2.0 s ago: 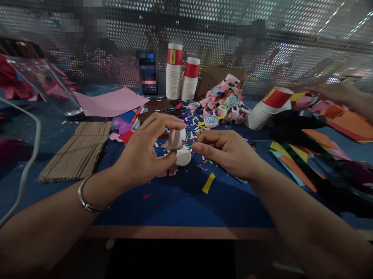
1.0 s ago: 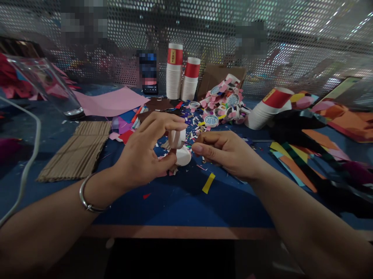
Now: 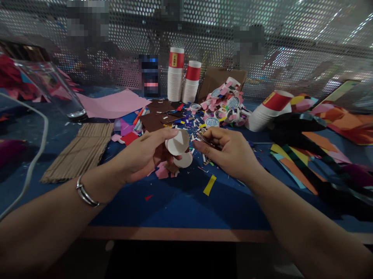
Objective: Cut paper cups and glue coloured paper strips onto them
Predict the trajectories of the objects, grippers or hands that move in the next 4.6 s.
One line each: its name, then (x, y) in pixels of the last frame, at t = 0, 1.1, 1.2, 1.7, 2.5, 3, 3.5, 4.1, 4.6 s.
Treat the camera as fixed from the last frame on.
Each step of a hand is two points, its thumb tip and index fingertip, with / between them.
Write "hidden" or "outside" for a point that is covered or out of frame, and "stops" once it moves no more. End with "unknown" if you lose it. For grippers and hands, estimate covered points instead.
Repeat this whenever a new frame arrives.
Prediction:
white paper cup base: (178, 142) (179, 145) (177, 144) (176, 139) (178, 140) (178, 140) (179, 140) (177, 139) (180, 163)
small metal snips: (203, 139) (197, 139) (197, 139) (194, 141) (192, 147) (191, 146) (192, 147) (193, 147) (199, 150)
left hand: (181, 130)/(183, 148) (185, 147)/(171, 149) (183, 148)/(169, 150) (186, 151)/(166, 151) (184, 151)/(168, 152) (183, 150)/(170, 153) (183, 150)/(169, 155) (180, 144)/(177, 143) (185, 161)/(184, 166)
right hand: (188, 145)/(204, 149) (192, 140)/(196, 148) (192, 139)/(194, 149) (194, 138)/(202, 155) (191, 141)/(198, 161) (190, 143)/(202, 164) (191, 145)/(203, 164) (189, 144)/(205, 160) (182, 157)/(193, 156)

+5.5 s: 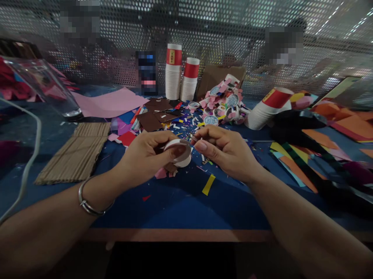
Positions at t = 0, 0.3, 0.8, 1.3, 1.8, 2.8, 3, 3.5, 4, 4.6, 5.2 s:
white paper cup base: (177, 150) (177, 149) (179, 152) (179, 151) (175, 154) (180, 145) (180, 150) (180, 166) (177, 147) (176, 138) (175, 139)
small metal snips: (195, 140) (192, 143) (193, 148) (193, 147) (192, 145) (200, 142) (199, 142) (201, 150) (194, 138) (187, 145) (186, 146)
left hand: (190, 151)/(182, 155) (186, 153)/(182, 155) (186, 156)/(183, 164) (187, 156)/(182, 161) (189, 155)/(180, 160) (192, 153)/(168, 144) (195, 152)/(177, 150) (193, 150)/(188, 161) (184, 161)/(185, 136) (180, 152)/(184, 127) (179, 152)/(185, 129)
right hand: (189, 145)/(193, 147) (184, 155)/(190, 150) (185, 157)/(194, 157) (185, 154)/(197, 159) (184, 149)/(195, 159) (182, 152)/(191, 150) (182, 155)/(191, 152) (181, 163)/(188, 157) (191, 139)/(191, 145) (182, 148)/(191, 156) (182, 149)/(194, 160)

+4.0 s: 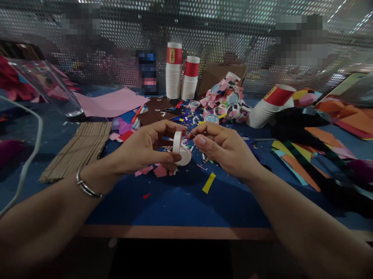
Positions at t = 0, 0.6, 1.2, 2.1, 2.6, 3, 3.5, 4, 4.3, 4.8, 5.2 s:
white paper cup base: (177, 145) (176, 137) (176, 138) (176, 137) (177, 138) (176, 139) (175, 139) (177, 165) (176, 162) (176, 171) (176, 172)
small metal snips: (194, 136) (187, 144) (186, 145) (190, 141) (191, 141) (190, 141) (193, 137) (193, 149) stops
left hand: (183, 159)/(185, 134) (180, 151)/(184, 125) (179, 151)/(185, 127) (179, 153)/(184, 127) (176, 152)/(185, 131) (177, 151)/(187, 133) (180, 147)/(187, 134) (190, 170)/(185, 171) (186, 165)/(182, 166) (190, 178)/(186, 175) (191, 180)/(187, 176)
right hand: (190, 137)/(191, 143) (182, 146)/(191, 155) (181, 147)/(194, 158) (185, 145)/(199, 157) (185, 144)/(202, 159) (186, 144)/(202, 159) (188, 142)/(203, 156) (176, 160)/(189, 156) (176, 159)/(191, 159) (178, 166)/(190, 164) (178, 165)/(187, 162)

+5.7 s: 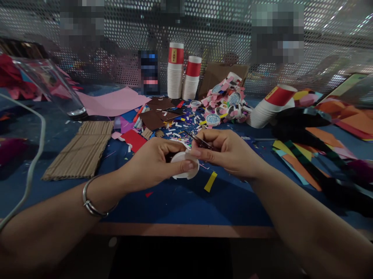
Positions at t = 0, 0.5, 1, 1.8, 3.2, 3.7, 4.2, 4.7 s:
white paper cup base: (185, 165) (180, 150) (178, 150) (178, 151) (178, 154) (179, 153) (177, 157) (176, 153)
small metal snips: (199, 140) (194, 140) (192, 142) (192, 141) (191, 143) (192, 141) (190, 145) (195, 141)
left hand: (200, 168)/(189, 172) (197, 154)/(189, 153) (189, 149)/(184, 154) (191, 150)/(185, 158) (191, 153)/(185, 161) (195, 150)/(187, 157) (191, 153)/(181, 159) (190, 146)/(179, 156)
right hand: (186, 156)/(196, 155) (188, 148)/(190, 146) (188, 154)/(186, 147) (190, 153)/(185, 147) (192, 151)/(185, 146) (193, 148)/(186, 146) (192, 152)/(186, 149) (194, 145)/(194, 149)

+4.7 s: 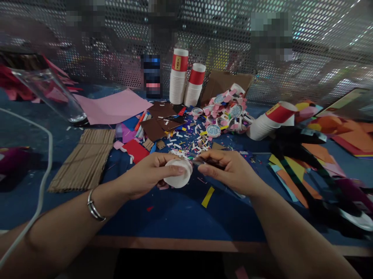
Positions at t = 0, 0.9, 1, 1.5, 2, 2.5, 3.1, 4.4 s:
white paper cup base: (177, 173) (194, 178) (195, 187) (191, 194) stops
white paper cup base: hidden (181, 171) (181, 171) (185, 161) (163, 134) (166, 146) (173, 157) hidden
small metal snips: (196, 162) (205, 162) (205, 169) (207, 159) (200, 164) (196, 166) (195, 167) hidden
left hand: (191, 171)/(180, 177) (181, 159)/(174, 161) (179, 163)/(170, 164) (178, 154)/(175, 157) (159, 136)/(158, 125) (165, 148)/(168, 137) (173, 177)/(173, 171) (185, 165)/(184, 163)
right hand: (195, 168)/(195, 168) (196, 173)/(203, 172) (198, 179)/(204, 178) (200, 166)/(208, 168) (198, 169)/(202, 167) (196, 171)/(199, 164) (198, 173)/(200, 165) (195, 166)/(196, 170)

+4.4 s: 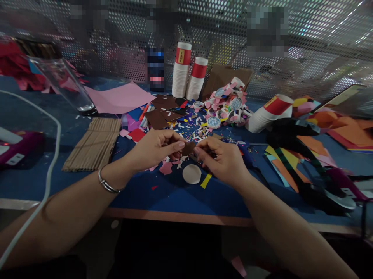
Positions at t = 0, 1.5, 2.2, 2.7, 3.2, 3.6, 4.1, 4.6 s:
small metal snips: hidden (195, 158) (201, 150) (195, 141) (192, 143) (192, 144) stops
small brown paper piece: (188, 149) (177, 139) (186, 148) (188, 148) (186, 151) (187, 151) stops
left hand: (186, 147)/(186, 147) (182, 136)/(174, 136) (188, 142)/(178, 141) (192, 142)/(181, 142) (192, 143)/(181, 143) (195, 145)/(183, 146) (194, 146)/(184, 146) (197, 148)/(187, 148)
right hand: (195, 149)/(196, 153) (201, 164)/(204, 163) (205, 156)/(208, 157) (196, 147)/(200, 145) (192, 149)/(197, 149) (193, 149)/(200, 153) (193, 150)/(199, 153) (195, 148)/(201, 153)

